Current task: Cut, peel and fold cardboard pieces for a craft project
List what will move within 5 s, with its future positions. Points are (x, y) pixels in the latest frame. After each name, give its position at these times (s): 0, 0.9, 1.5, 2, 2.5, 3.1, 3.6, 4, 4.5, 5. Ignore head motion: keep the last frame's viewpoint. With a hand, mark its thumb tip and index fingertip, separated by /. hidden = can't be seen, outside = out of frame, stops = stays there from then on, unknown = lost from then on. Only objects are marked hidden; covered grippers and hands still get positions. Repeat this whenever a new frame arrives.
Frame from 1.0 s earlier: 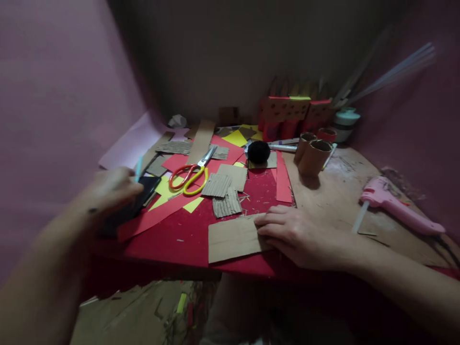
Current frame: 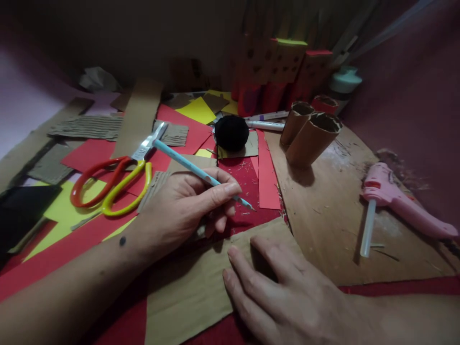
light blue pencil: (203, 174) (217, 173) (218, 175) (215, 176) (215, 177) hidden (128, 194) (146, 202) (150, 198) (144, 199)
left hand: (240, 187)/(234, 199) (244, 206)/(236, 231) (246, 208)/(241, 233) (242, 208)/(238, 234) (241, 209)/(239, 236) (223, 182)/(213, 203) (198, 224)/(188, 241) (202, 226)/(196, 241) (204, 226)/(192, 250) (201, 225)/(192, 250)
right hand: (240, 313)/(227, 275) (240, 295)/(224, 276) (240, 294)/(225, 275) (241, 289)/(226, 274) (241, 287)/(225, 271) (234, 299)/(208, 275) outside/(203, 277) (214, 342)/(199, 280) (213, 336)/(198, 281) (217, 327)/(200, 284)

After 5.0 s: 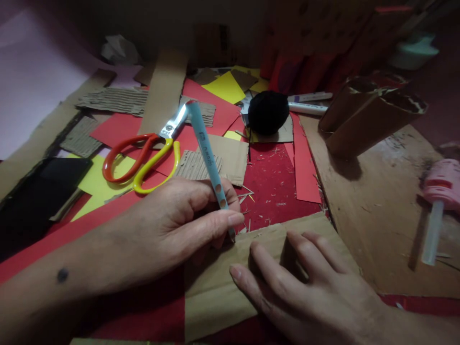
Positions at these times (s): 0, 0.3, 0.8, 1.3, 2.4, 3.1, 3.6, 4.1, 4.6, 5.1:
light blue pencil: (212, 171) (217, 170) hidden (217, 169) (41, 133) hidden hidden hidden hidden hidden
rectangular cardboard piece, partly peeled on one side: (264, 273) (264, 272) (265, 273) (264, 273) (255, 279) (263, 312) (254, 273) (259, 284) hidden hidden
left hand: (244, 210)/(232, 236) (245, 211)/(233, 238) (238, 212)/(233, 230) (247, 213)/(235, 241) (112, 154)/(88, 178) (251, 315)/(240, 299) unknown
right hand: (253, 314)/(233, 269) (264, 287)/(233, 269) (261, 295)/(234, 269) (262, 298)/(234, 269) (262, 315)/(248, 247) (278, 327)/(282, 250) (283, 287)/(261, 212) (291, 288)/(265, 227) unknown

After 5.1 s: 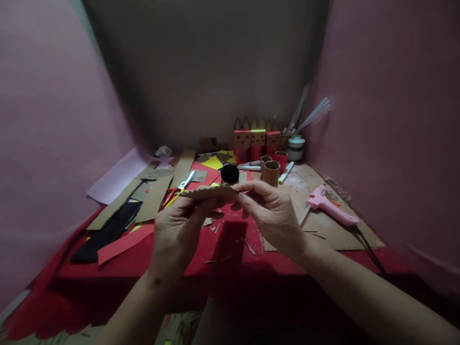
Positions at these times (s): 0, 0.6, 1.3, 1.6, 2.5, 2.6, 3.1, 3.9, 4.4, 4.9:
rectangular cardboard piece, partly peeled on one side: (212, 194) (212, 182) (224, 202) (224, 205) (231, 182) (231, 179) (232, 181) (231, 187) stops
left hand: (215, 196)/(219, 190) (214, 187)/(218, 190) (216, 190)/(208, 180) (222, 196)/(215, 184) (231, 181)/(225, 169) (231, 181)/(226, 168) (231, 183)/(228, 174) stops
right hand: (236, 194)/(232, 190) (226, 191)/(226, 189) (232, 188)/(237, 175) (231, 191)/(232, 172) (237, 182)/(240, 167) (237, 182)/(241, 167) (235, 182)/(242, 176) (237, 185)/(239, 177) stops

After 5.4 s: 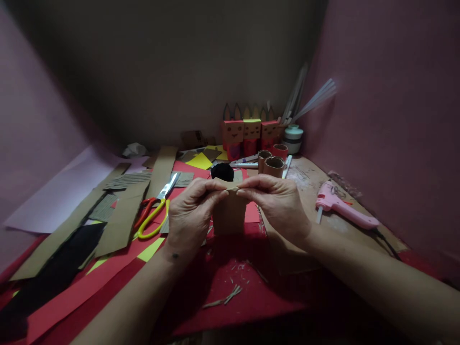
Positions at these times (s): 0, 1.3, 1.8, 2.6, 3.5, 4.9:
rectangular cardboard piece, partly peeled on one side: (229, 205) (232, 205) (231, 208) (234, 214) (231, 177) (242, 196)
left hand: (226, 192)/(228, 190) (225, 189)/(221, 181) (220, 185)/(221, 188) (227, 190)/(227, 196) (220, 180)/(223, 177) (238, 210)/(233, 198)
right hand: (235, 193)/(237, 188) (238, 189)/(240, 182) (235, 190)/(238, 184) (243, 186)/(245, 198) (235, 197)/(234, 203) (245, 178)/(228, 191)

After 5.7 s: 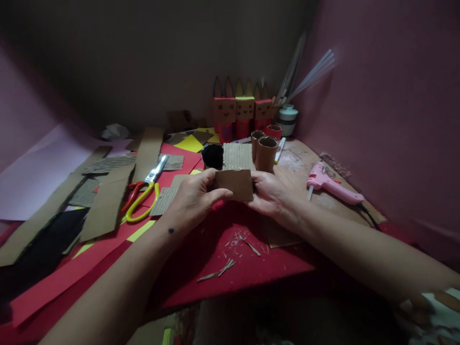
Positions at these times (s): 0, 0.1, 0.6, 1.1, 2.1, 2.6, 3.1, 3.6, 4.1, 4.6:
rectangular cardboard piece, partly peeled on one side: (236, 174) (236, 173) (239, 165) (242, 163) (237, 166) (232, 163) (236, 166) (224, 159) (217, 158) (221, 161)
left hand: (233, 192)/(232, 183) (233, 193)/(231, 184) (232, 188)/(223, 187) (236, 189)/(228, 198) (239, 192)/(237, 202) (233, 185)/(231, 198) (241, 194)/(235, 209) (229, 181)/(226, 195) (227, 179)/(218, 193) (215, 167)/(210, 154)
right hand: (234, 169)/(231, 171) (235, 160)/(227, 170) (232, 164)/(228, 165) (236, 160)/(226, 162) (232, 164)/(221, 170) (237, 163)/(230, 175) (237, 164)/(235, 177) (242, 155)/(228, 174) (231, 175)/(231, 192) (227, 183)/(236, 195)

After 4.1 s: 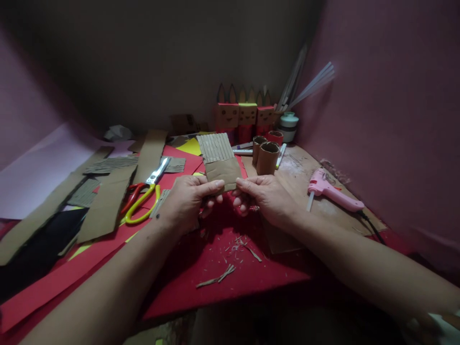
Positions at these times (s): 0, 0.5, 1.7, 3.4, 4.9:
rectangular cardboard piece, partly peeled on one side: (220, 162) (224, 164) (221, 178) (226, 203) (229, 213)
left hand: (230, 183)/(220, 196) (218, 170)/(213, 157) (202, 157)/(182, 140) (235, 189)/(219, 150) (238, 201)/(241, 205)
right hand: (233, 179)/(233, 196) (230, 186)/(238, 198) (237, 182)/(237, 184) (229, 201)/(230, 164) (238, 181)/(239, 178)

